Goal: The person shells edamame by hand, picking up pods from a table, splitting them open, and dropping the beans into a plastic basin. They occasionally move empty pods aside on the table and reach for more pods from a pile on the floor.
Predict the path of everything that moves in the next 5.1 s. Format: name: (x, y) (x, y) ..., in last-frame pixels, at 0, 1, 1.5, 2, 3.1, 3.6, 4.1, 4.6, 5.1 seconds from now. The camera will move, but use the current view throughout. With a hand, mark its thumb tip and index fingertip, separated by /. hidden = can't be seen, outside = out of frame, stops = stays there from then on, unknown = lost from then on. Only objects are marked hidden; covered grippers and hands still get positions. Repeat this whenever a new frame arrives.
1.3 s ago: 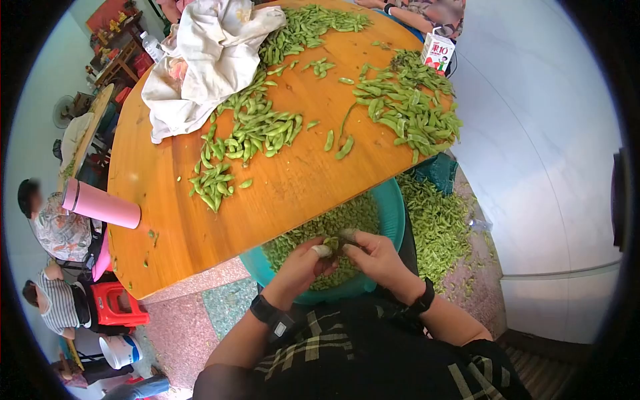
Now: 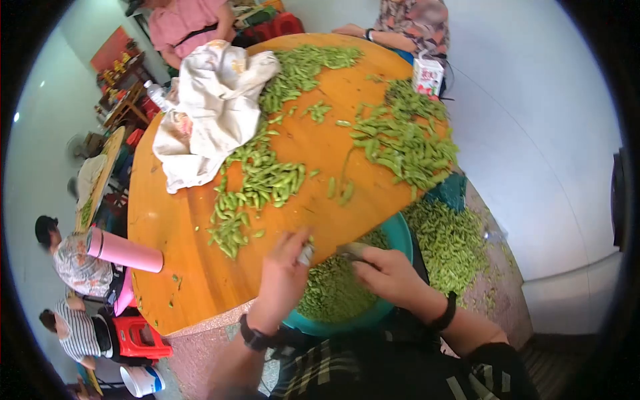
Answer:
small dark shelling knife: (356, 258) (368, 275) (362, 281) (365, 284) (420, 262) (378, 253) (374, 267) (374, 273) (376, 266)
green edamame pod: (310, 240) (352, 277) (347, 280) (350, 285) hidden hidden hidden hidden hidden
green edamame pod: hidden hidden hidden hidden (253, 186) (316, 231) (360, 262) (359, 267) (360, 261)
left hand: (302, 251)/(307, 231) (345, 281)/(356, 269) (341, 275)/(352, 271) (341, 284)/(351, 277) (256, 205)/(260, 200) (315, 235)/(319, 229) (352, 265)/(358, 253) (355, 276)/(355, 260) (357, 264)/(361, 257)
right hand: (357, 267)/(347, 256) (367, 279)/(363, 284) (364, 283)/(366, 282) (363, 286)/(363, 284) (419, 267)/(418, 260) (373, 260)/(368, 257) (373, 274)/(370, 281) (372, 276)/(369, 272) (370, 270)/(371, 267)

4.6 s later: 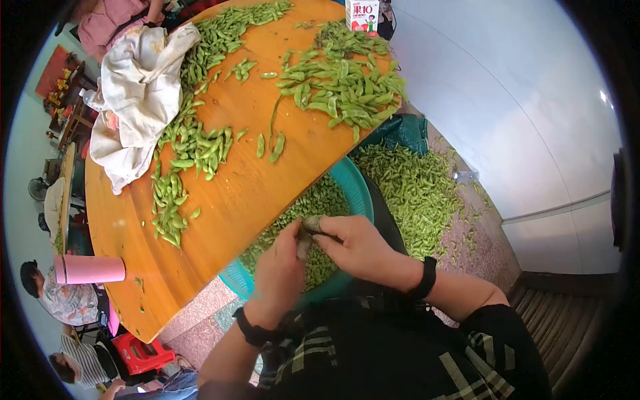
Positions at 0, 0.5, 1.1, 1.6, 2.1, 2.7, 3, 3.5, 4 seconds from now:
small dark shelling knife: (322, 235) (324, 226) (402, 182) (419, 220) (379, 218) (355, 234) (352, 233) (353, 236) (328, 243)
green edamame pod: (304, 231) (304, 223) (386, 177) hidden hidden hidden hidden hidden hidden
green edamame pod: hidden hidden hidden hidden hidden (344, 230) (343, 231) (345, 237) (317, 240)
left hand: (303, 242)/(298, 223) (301, 227)/(305, 218) (292, 230)/(302, 219) (329, 222)/(333, 215) (337, 218)/(335, 212) (342, 241)/(341, 223) (340, 242)/(338, 226) (338, 240)/(339, 232) (314, 246)/(320, 224)
right hand: (320, 239)/(317, 235) (317, 232)/(319, 228) (400, 186)/(392, 176) (417, 223)/(415, 215) (381, 223)/(378, 219) (353, 239)/(351, 240) (351, 239)/(347, 243) (351, 241)/(345, 240) (329, 247)/(333, 244)

